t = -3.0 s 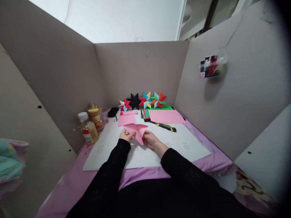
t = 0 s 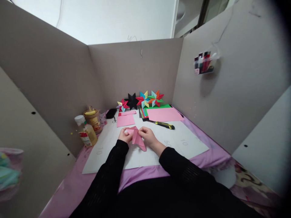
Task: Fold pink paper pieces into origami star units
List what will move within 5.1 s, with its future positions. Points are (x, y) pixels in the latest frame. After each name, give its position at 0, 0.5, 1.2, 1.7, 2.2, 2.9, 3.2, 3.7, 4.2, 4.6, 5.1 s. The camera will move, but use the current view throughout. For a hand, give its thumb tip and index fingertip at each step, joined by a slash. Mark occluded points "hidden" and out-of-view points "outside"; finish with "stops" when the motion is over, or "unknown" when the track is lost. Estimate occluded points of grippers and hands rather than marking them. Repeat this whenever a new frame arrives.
folded pink origami paper: (136, 137) (138, 137) (137, 135) (137, 134) (137, 136) (132, 124) stops
left hand: (136, 133)/(130, 129) (136, 134)/(131, 130) (129, 130)/(131, 129) (134, 135)/(134, 130) (138, 136)/(136, 131) (131, 132)/(132, 126) (134, 136)/(132, 125) (134, 136)/(134, 130) stops
right hand: (139, 132)/(139, 134) (140, 132)/(139, 133) (138, 131)/(137, 132) (136, 131)/(136, 131) (134, 133)/(135, 133) (132, 135)/(128, 127) (138, 130)/(132, 129) (140, 131)/(135, 131) (137, 135)/(134, 130) (136, 134)/(135, 132) (136, 133)/(134, 133)

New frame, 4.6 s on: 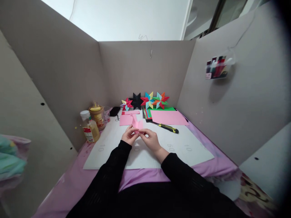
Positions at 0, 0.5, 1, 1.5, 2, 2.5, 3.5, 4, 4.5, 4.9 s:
left hand: (139, 134)/(137, 130) (139, 135)/(138, 129) (139, 136)/(138, 129) (139, 137)/(138, 129) (139, 135)/(135, 124) (136, 131)/(136, 127) (139, 134)/(138, 128) (138, 134)/(138, 131) stops
right hand: (140, 134)/(139, 132) (140, 134)/(138, 133) (140, 134)/(138, 132) (141, 134)/(139, 133) (141, 134)/(140, 134) (138, 138)/(136, 139) (141, 134)/(140, 134) (145, 132)/(143, 127) (146, 131)/(146, 131) (145, 132)/(146, 130)

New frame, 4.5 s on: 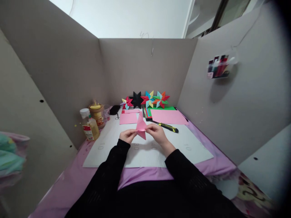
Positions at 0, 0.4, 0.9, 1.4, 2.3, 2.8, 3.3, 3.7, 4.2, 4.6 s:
right hand: (146, 130)/(146, 129) (145, 131)/(146, 129) (142, 131)/(143, 132) (144, 131)/(142, 131) (142, 133)/(142, 133) stops

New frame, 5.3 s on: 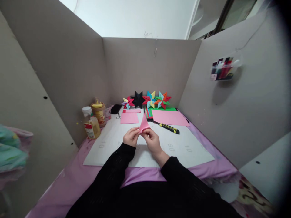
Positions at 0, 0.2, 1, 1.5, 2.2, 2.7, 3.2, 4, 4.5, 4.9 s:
folded pink origami paper: (144, 124) (145, 125) (142, 126) (142, 126) (144, 128) (145, 131) (144, 132) (145, 135) (144, 128) (144, 127)
left hand: (139, 132)/(141, 131) (139, 133)/(141, 132) (141, 134)/(142, 132) (142, 134)/(143, 133) (142, 132)/(138, 123) (142, 132)/(141, 128) (141, 131)/(141, 132) (140, 133)/(142, 133) (138, 132)/(140, 131) (139, 132)/(141, 131)
right hand: (143, 134)/(143, 134) (143, 134)/(142, 134) (143, 134)/(142, 138) (143, 135)/(141, 137) (144, 133)/(143, 133) (147, 129)/(147, 127) (146, 131)/(146, 131) (146, 132)/(146, 133) (144, 134)/(142, 133) (144, 134)/(141, 132)

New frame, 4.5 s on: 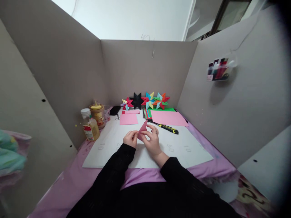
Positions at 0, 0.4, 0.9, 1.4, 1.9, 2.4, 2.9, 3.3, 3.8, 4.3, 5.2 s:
right hand: (143, 135)/(141, 134) (143, 135)/(140, 133) (143, 134)/(141, 133) (143, 135)/(141, 134) (145, 134)/(144, 133) (145, 134)/(145, 132) (145, 134)/(148, 127) (144, 135)/(146, 130) (146, 133)/(149, 128) (146, 131)/(150, 127) (149, 130)/(153, 125)

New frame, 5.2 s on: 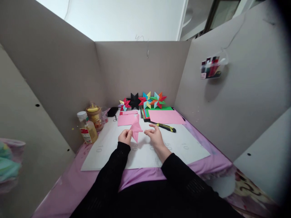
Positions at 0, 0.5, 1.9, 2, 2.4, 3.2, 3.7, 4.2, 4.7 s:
folded pink origami paper: (136, 128) (140, 130) (137, 142) (137, 141) (137, 140) (143, 152) (142, 153) (142, 154) (146, 153)
left hand: (132, 131)/(132, 135) (137, 133)/(136, 138) (131, 133)/(135, 129) (131, 134)/(134, 129) (131, 131)/(134, 127) (139, 138)/(141, 142) (140, 140)/(144, 142) (142, 139)/(144, 144) (143, 140)/(137, 146)
right hand: (146, 130)/(150, 125) (140, 135)/(140, 136) (139, 150)/(139, 147) (138, 149)/(139, 147) (137, 146)/(137, 145) (139, 135)/(140, 135) (139, 135)/(141, 136) (139, 136)/(140, 136) (139, 136)/(139, 137)

